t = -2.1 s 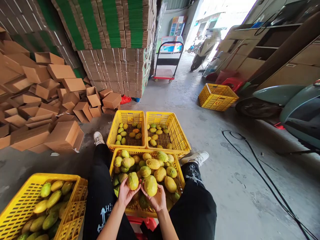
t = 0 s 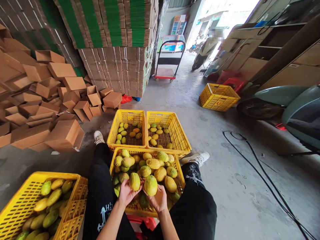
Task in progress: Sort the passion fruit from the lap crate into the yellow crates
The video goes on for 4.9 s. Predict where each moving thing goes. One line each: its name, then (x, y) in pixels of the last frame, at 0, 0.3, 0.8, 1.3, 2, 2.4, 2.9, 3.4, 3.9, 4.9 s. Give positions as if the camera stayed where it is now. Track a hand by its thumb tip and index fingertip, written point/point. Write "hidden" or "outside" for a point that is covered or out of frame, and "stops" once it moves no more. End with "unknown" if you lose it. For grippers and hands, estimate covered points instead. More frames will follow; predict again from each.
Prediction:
right hand: (157, 184)/(152, 180) (155, 181)/(148, 181) (154, 181)/(148, 180) (154, 181)/(148, 181) (154, 183)/(150, 181) (153, 181)/(148, 180) (155, 183)/(150, 179) (150, 182)/(147, 179) (153, 183)/(151, 177) (155, 181)/(150, 177)

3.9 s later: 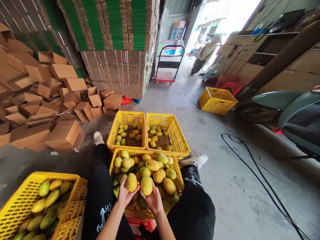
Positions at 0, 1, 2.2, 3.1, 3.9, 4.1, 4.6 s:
left hand: (128, 178)/(131, 174) (129, 178)/(133, 176) (132, 178)/(137, 179) (130, 177)/(134, 176) (130, 177)/(137, 176) (132, 178)/(139, 181) (130, 178)/(134, 177)

